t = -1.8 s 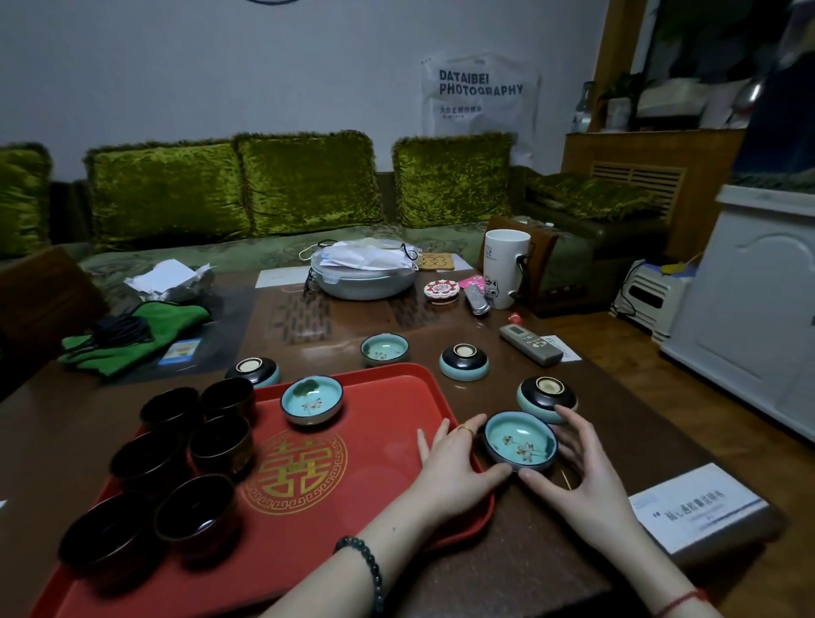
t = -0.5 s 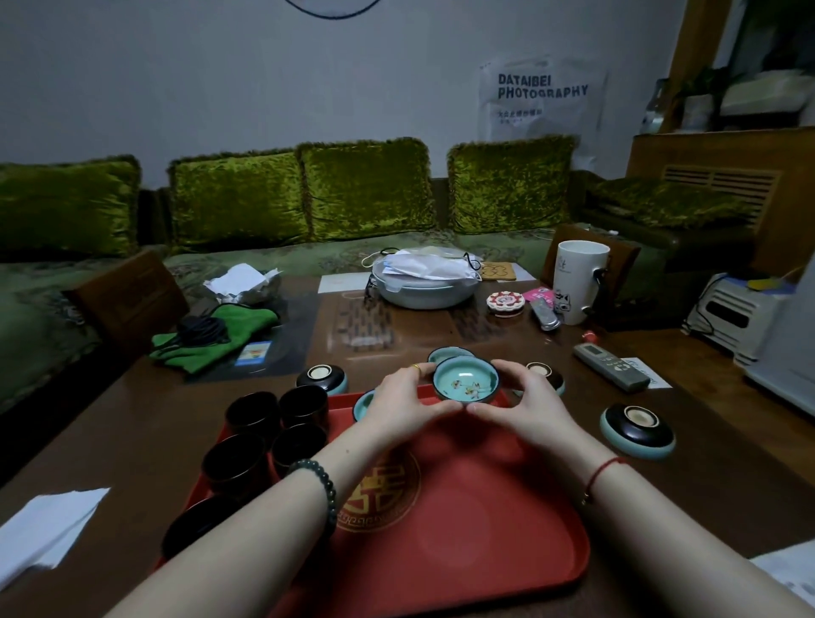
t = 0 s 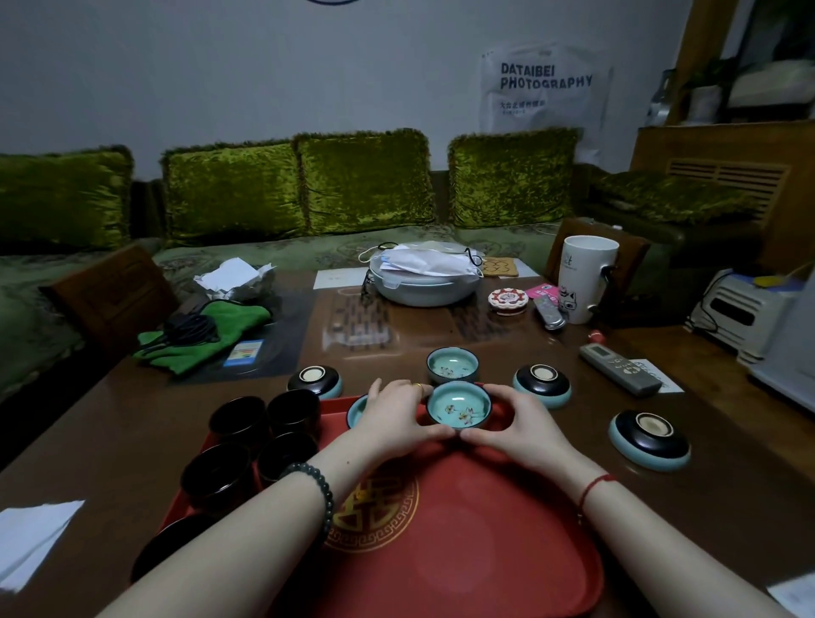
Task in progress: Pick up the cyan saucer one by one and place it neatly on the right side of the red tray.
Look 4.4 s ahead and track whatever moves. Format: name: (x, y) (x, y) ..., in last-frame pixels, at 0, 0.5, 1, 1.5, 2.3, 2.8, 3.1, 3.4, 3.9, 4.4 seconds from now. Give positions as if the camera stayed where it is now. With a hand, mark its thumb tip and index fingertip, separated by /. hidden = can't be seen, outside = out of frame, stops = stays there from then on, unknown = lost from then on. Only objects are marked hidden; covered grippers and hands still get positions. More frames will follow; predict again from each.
cyan saucer with flower pattern: (315, 381) (315, 381) (315, 381) (315, 381) (313, 382) (320, 351) (339, 329) (367, 326) (416, 414) (417, 470)
left hand: (456, 427)/(440, 389) (454, 431)/(434, 383) (380, 374)/(355, 329) (311, 360)/(286, 329) (300, 403)/(312, 363) (307, 375)/(313, 326) (336, 365)/(338, 304) (383, 369)/(365, 289) (404, 469)/(391, 378) (407, 514)/(389, 425)
right hand: (457, 435)/(477, 382) (457, 438)/(475, 387) (416, 398)/(423, 337) (345, 376)/(351, 325) (316, 404)/(310, 358) (322, 376)/(322, 322) (342, 340)/(343, 290) (360, 330)/(365, 274) (400, 462)/(411, 352) (399, 532)/(419, 434)

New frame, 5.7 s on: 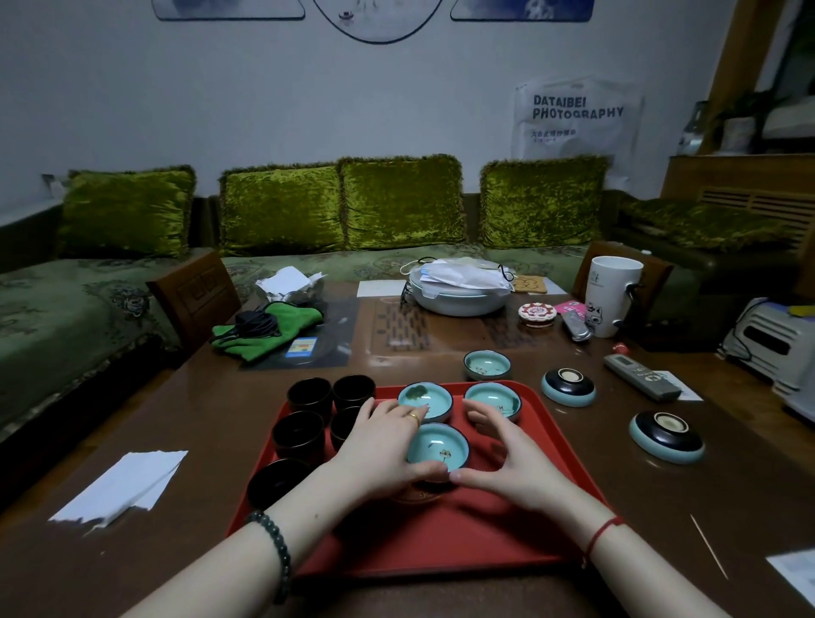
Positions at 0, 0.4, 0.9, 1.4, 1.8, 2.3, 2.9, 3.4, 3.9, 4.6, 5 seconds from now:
cyan saucer with flower pattern: (666, 435) (666, 435) (666, 435) (664, 436) (663, 436) (669, 433) (588, 430) (535, 439) (514, 447) stops
left hand: (447, 463)/(427, 397) (536, 450)/(514, 375) (668, 461)/(621, 389) (687, 456)/(638, 399) (677, 448)/(637, 402) (678, 430)/(643, 402) (564, 407)/(596, 417) (502, 448)/(503, 401) (507, 466)/(486, 407) (509, 463)/(483, 404) (499, 407)/(474, 358)
right hand: (447, 478)/(457, 402) (533, 464)/(543, 388) (660, 472)/(679, 407) (668, 463)/(680, 406) (660, 454)/(677, 406) (661, 454)/(687, 390) (585, 485)/(604, 384) (524, 489)/(548, 397) (507, 485)/(522, 408) (509, 480)/(515, 407) (522, 426)/(529, 366)

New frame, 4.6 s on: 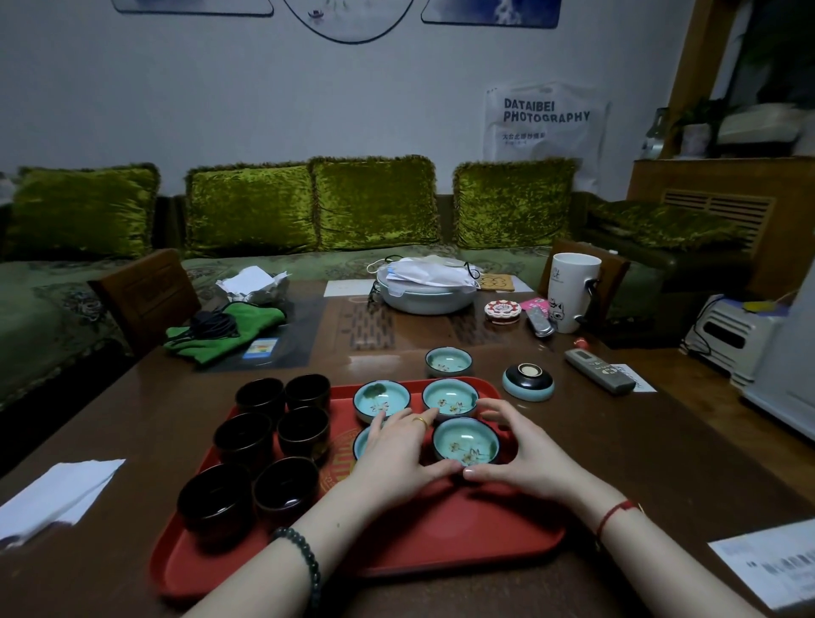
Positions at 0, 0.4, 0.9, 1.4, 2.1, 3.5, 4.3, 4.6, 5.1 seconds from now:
cyan saucer with flower pattern: (448, 362) (448, 362) (448, 362) (448, 362) (439, 329) (406, 508) (399, 515) stops
left hand: (462, 459)/(439, 401) (453, 402)/(430, 354) (441, 366)/(423, 328) (438, 377)/(433, 346) (430, 353)/(416, 311) (396, 545)/(374, 456) (396, 546)/(373, 457) (415, 493)/(397, 418) (515, 414)/(496, 368)
right hand: (461, 476)/(470, 403) (476, 421)/(484, 361) (459, 368)/(469, 323) (446, 373)/(449, 333) (445, 356)/(450, 305) (408, 555)/(417, 457) (406, 570)/(404, 467) (441, 539)/(438, 443) (531, 441)/(543, 378)

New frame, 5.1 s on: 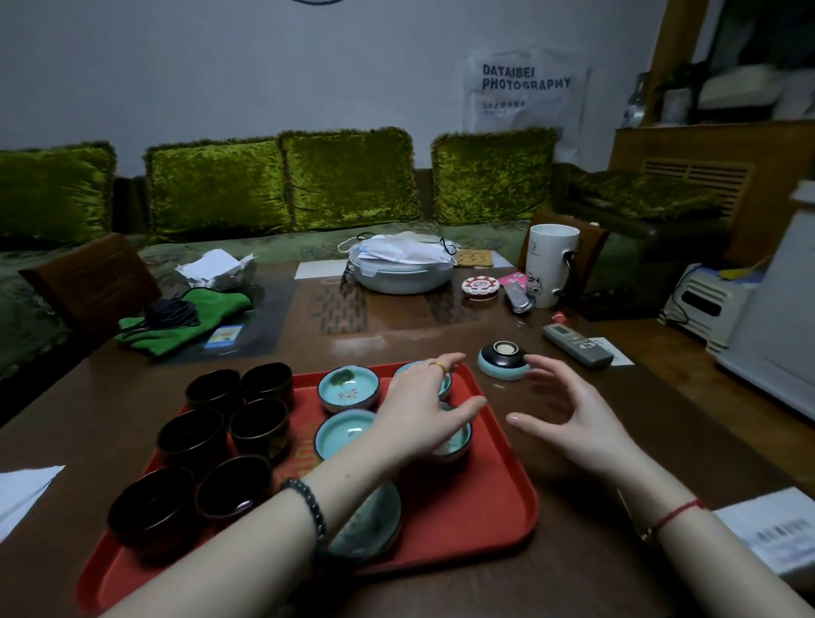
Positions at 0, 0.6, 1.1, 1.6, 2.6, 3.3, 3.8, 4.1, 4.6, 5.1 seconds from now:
cyan saucer with flower pattern: (504, 359) (504, 358) (506, 355) (505, 333) (456, 463) (455, 495) stops
left hand: (486, 396)/(467, 348) (501, 375)/(488, 336) (504, 371)/(492, 332) (506, 356)/(497, 313) (442, 486)/(436, 413) (440, 523)/(431, 442) (378, 435)/(370, 378) (351, 391)/(348, 350) (352, 397)/(347, 356) (359, 395)/(353, 351)
right hand: (503, 425)/(515, 357) (507, 377)/(520, 331) (504, 377)/(518, 329) (502, 365)/(518, 300) (443, 519)/(450, 403) (433, 553)/(446, 433) (448, 467)/(452, 395) (435, 408)/(439, 360) (404, 394)/(419, 349) (400, 389)/(417, 345)

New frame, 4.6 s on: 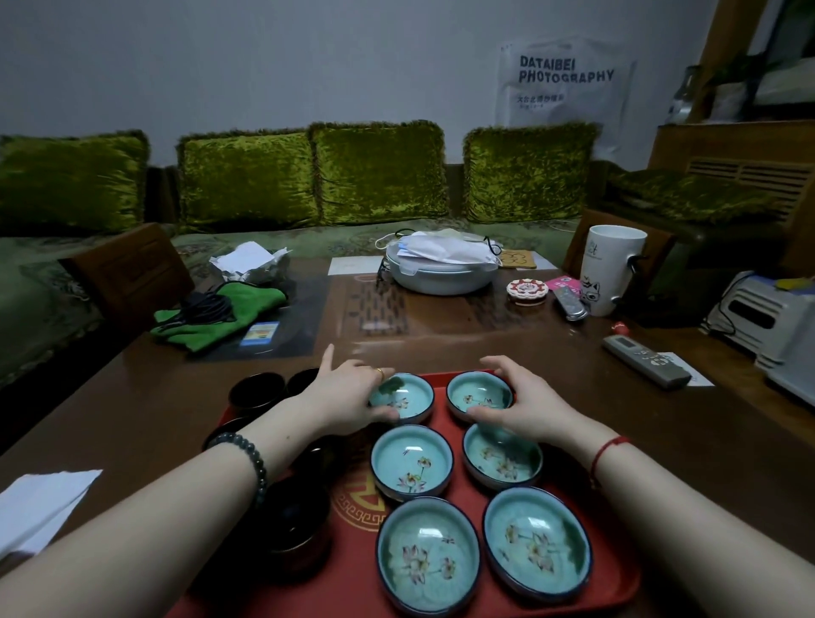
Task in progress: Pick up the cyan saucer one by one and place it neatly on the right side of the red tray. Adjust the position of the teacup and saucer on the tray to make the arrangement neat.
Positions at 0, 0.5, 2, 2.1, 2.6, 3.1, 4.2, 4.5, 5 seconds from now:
left hand: (403, 410)/(394, 363) (411, 408)/(401, 358) (408, 474)/(397, 414) (407, 474)/(396, 414) (410, 473)/(397, 405) outside/(427, 467) (452, 587)/(416, 460) (380, 590)/(354, 451) (238, 570)/(201, 466)
right hand: (463, 410)/(475, 359) (457, 403)/(472, 354) (477, 479)/(479, 396) (475, 474)/(480, 389) (479, 468)/(492, 378) outside/(536, 457) (517, 583)/(532, 448) (449, 588)/(464, 442) (271, 577)/(303, 440)

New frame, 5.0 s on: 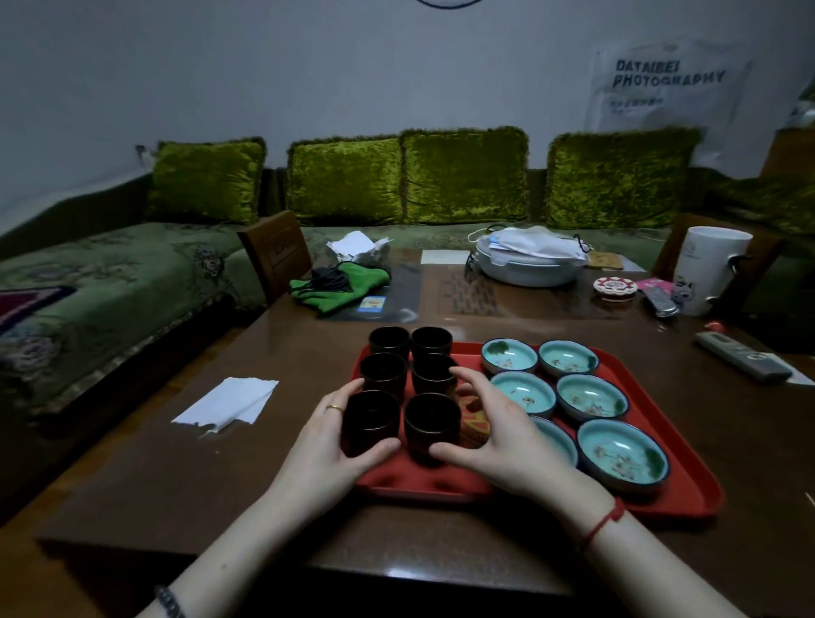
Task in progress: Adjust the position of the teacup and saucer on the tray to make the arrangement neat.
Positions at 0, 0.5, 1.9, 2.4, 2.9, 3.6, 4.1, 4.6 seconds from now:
left hand: (397, 443)/(369, 373) (388, 437)/(363, 378) (366, 333)/(358, 315) (386, 334)/(389, 320) (386, 334)/(388, 324) (366, 366)/(366, 351) (372, 369)/(364, 349) (377, 429)/(354, 367)
right hand: (424, 449)/(443, 363) (414, 444)/(433, 364) (437, 330)/(452, 303) (421, 345)/(424, 317) (422, 342)/(424, 323) (443, 362)/(433, 358) (428, 370)/(434, 351) (422, 436)/(460, 340)

